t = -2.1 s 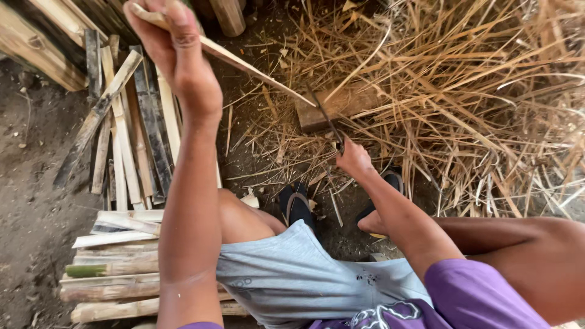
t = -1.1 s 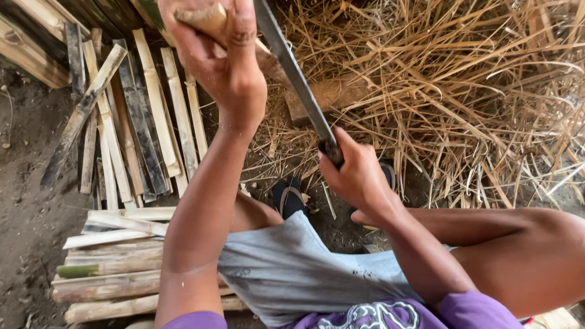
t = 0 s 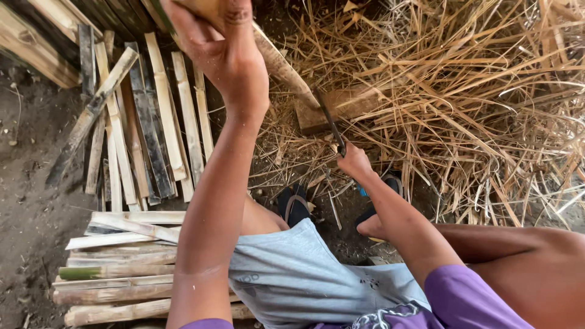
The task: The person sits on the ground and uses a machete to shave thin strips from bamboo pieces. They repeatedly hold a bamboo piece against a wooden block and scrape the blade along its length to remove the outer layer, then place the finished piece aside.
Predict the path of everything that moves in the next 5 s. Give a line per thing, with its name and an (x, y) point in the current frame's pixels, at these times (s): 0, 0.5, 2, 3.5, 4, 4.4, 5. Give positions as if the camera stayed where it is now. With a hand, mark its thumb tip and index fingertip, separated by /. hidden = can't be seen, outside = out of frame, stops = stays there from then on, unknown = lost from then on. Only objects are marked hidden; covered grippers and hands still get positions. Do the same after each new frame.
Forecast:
machete: (330, 122) (361, 137) (323, 116) (334, 125) (332, 126) (336, 114) (307, 82)
pale bamboo slat with tan back: (270, 55) (343, 136) (241, 50) (279, 47) (254, 61) (258, 38) (285, 35)
left hand: (243, 4)/outside (331, 92)/(335, 93) (199, 8)/(209, 6) (236, 10)/(260, 19) outside/(234, 41) outside/(233, 23) outside
right hand: (336, 155)/(347, 142) (358, 158)/(369, 153) (321, 153)/(333, 137) (334, 164)/(341, 157) (332, 161)/(344, 146) (334, 157)/(342, 149) (321, 148)/(334, 131)

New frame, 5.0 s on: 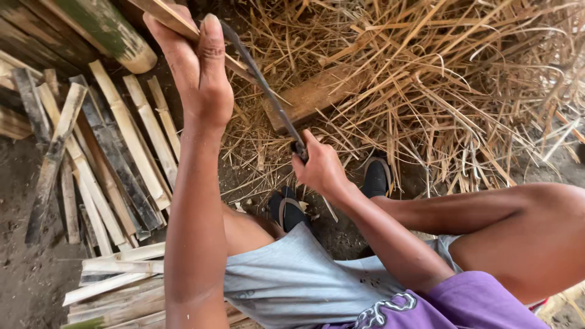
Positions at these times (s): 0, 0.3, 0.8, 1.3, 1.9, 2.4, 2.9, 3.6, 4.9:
machete: (270, 94) (300, 118) (291, 112) (277, 97) (304, 120) (309, 118) (304, 157) stops
pale bamboo slat with tan back: (227, 60) (228, 68) (214, 60) (205, 42) (230, 53) (221, 63) (104, 239) outside (119, 323)
cream bamboo slat with node: (166, 117) (166, 117) (166, 117) (166, 117) (166, 117) (166, 117) (166, 117) (166, 117) (170, 162)
left hand: (205, 22)/outside (209, 25)/(183, 20) (163, 9)/outside (218, 23)/(180, 7) (198, 21)/(134, 17) (221, 54)/(218, 52) (87, 202)/(74, 211) (158, 284)/(140, 297) (264, 154)/(256, 130)
right hand: (299, 156)/(308, 136) (315, 159)/(320, 148) (310, 156)/(320, 138) (298, 159)/(305, 148) (313, 160)/(321, 150) (320, 165)/(330, 146) (248, 204)/(248, 194) (202, 256)/(200, 249) (302, 119)/(287, 115)

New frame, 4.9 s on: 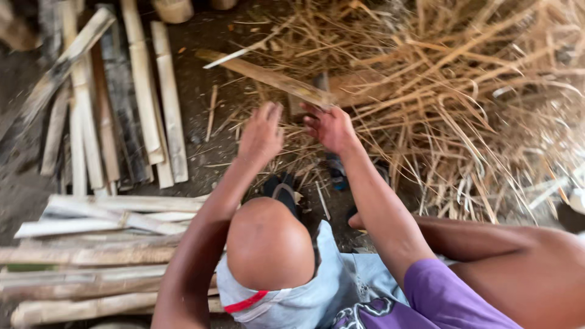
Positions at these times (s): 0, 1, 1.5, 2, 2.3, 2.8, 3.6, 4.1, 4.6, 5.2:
machete: (333, 160) (333, 160) (333, 160) (333, 160) (333, 160) (333, 160) (351, 134) (338, 128) (346, 131) (305, 100)
cream bamboo slat with node: (270, 79) hidden hidden hidden hidden (434, 45) (342, 51) (342, 49) (316, 71) (325, 100)
left hand: (282, 130)/(281, 103) outside outside (551, 263)/(553, 240) (546, 236)/(556, 232) (386, 48)/(373, 51) (317, 0)/(315, 18) (322, 2)/(319, 23) (286, 38)/(285, 29) (312, 81)/(295, 73)
right hand: (329, 106)/(314, 99) (482, 204)/(483, 186) outside outside outside/(584, 210) (423, 169)/(415, 159) (339, 166)/(349, 157) (343, 156)/(356, 143) (347, 169)/(354, 157) (340, 172)/(349, 162)

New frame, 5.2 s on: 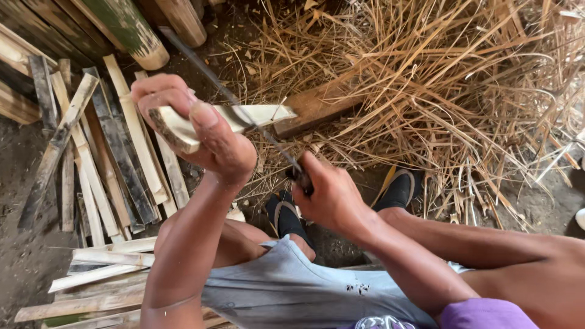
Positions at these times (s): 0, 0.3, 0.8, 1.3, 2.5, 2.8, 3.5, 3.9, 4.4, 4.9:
machete: (245, 114) (261, 109) (253, 101) (293, 118) (267, 96) (222, 98) (270, 104) (297, 113) (294, 110) (258, 104)
cream bamboo slat with node: (229, 118) (229, 112) (206, 106) (201, 100) (251, 138) (236, 133) (207, 125) (205, 118) (214, 107) (217, 112)
left hand: (206, 104)/(196, 98) (192, 97)/(172, 77) (155, 84)/(127, 61) (143, 74)/(146, 60) (217, 144)/(220, 147) (196, 138)/(201, 141) (145, 101)/(158, 113) (121, 109)/(148, 111) (160, 103)/(187, 102) (177, 87)/(197, 120)
right hand: (296, 175)/(304, 164) (294, 172)/(303, 161) (292, 161)/(299, 151) (313, 161)/(323, 139) (289, 163)/(296, 146) (286, 165)/(293, 150) (287, 152)/(295, 137) (308, 154)/(314, 140) (320, 163)/(326, 156) (306, 170)/(314, 151)

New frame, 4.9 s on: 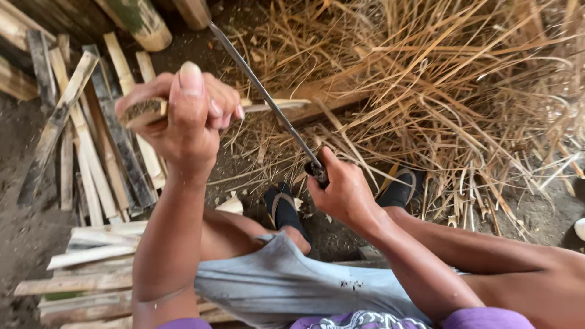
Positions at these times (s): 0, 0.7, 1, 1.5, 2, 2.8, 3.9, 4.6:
machete: (270, 102) (274, 110) (296, 102) (281, 113) (327, 126) (294, 105) (312, 124) (292, 100)
cream bamboo slat with node: (229, 108) (219, 106) (197, 96) (205, 107) (199, 86) (233, 70) (240, 69) (233, 71)
left hand: (191, 80)/(208, 115) (166, 70)/(192, 108) (131, 63)/(159, 95) (129, 74)/(158, 102) (156, 50)/(152, 51) (217, 42)/(190, 28) (235, 31)/(232, 32) (225, 30)/(234, 39)
right hand: (311, 172)/(320, 153) (314, 166)/(322, 157) (321, 155)/(328, 139) (310, 165)/(317, 151) (336, 165)/(342, 155) (317, 162)/(323, 153) (324, 162)/(329, 153) (307, 160)/(312, 149)

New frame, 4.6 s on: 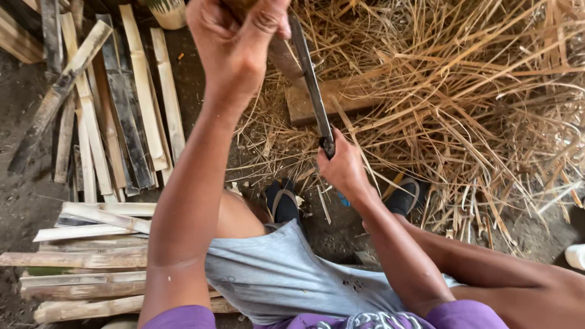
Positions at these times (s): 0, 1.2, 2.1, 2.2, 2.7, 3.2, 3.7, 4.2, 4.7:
machete: (313, 90) (380, 136) (299, 111) (264, 95) (302, 95) (294, 110) (321, 122) (287, 85) (288, 92)
cream bamboo slat with node: (277, 48) (317, 139) (232, 63) (232, 65) (231, 65) (235, 75) (234, 61) (268, 86) (246, 79)
left hand: (279, 1)/(283, 13) (322, 92)/(325, 98) (154, 3)/outside (145, 14)/(164, 4) (154, 36)/(143, 5) (154, 29)/(171, 19) (160, 20)/outside (227, 41)/(238, 63) (183, 46)/(201, 63)
right hand: (320, 152)/(326, 142) (369, 165)/(376, 163) (312, 165)/(322, 166) (297, 161)/(311, 156) (311, 148)/(321, 143) (313, 152)/(320, 143) (323, 157)/(335, 148) (314, 161)/(322, 156) (307, 152)/(317, 141)

